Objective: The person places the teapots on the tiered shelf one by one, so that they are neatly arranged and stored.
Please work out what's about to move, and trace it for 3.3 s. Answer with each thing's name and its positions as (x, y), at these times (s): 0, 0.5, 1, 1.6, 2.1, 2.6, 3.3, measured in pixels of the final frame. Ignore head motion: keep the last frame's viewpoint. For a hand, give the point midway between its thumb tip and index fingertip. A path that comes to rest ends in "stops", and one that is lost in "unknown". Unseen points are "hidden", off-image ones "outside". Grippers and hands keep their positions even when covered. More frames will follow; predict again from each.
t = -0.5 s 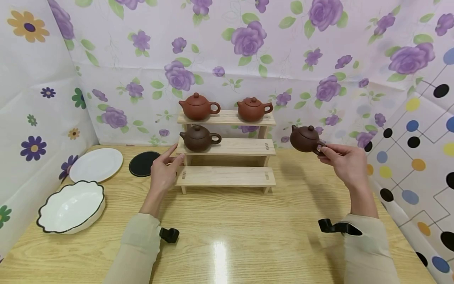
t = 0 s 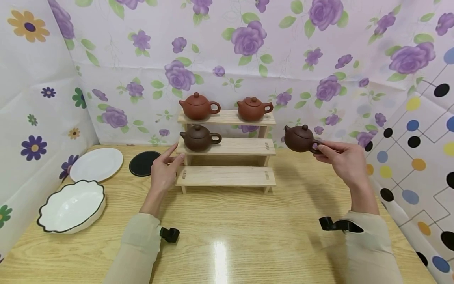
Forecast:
dark brown clay teapot: (299, 139) (287, 139) (274, 138) (259, 139) (252, 139) stops
right hand: (313, 144) (302, 143) (290, 139) (275, 137) (268, 137) stops

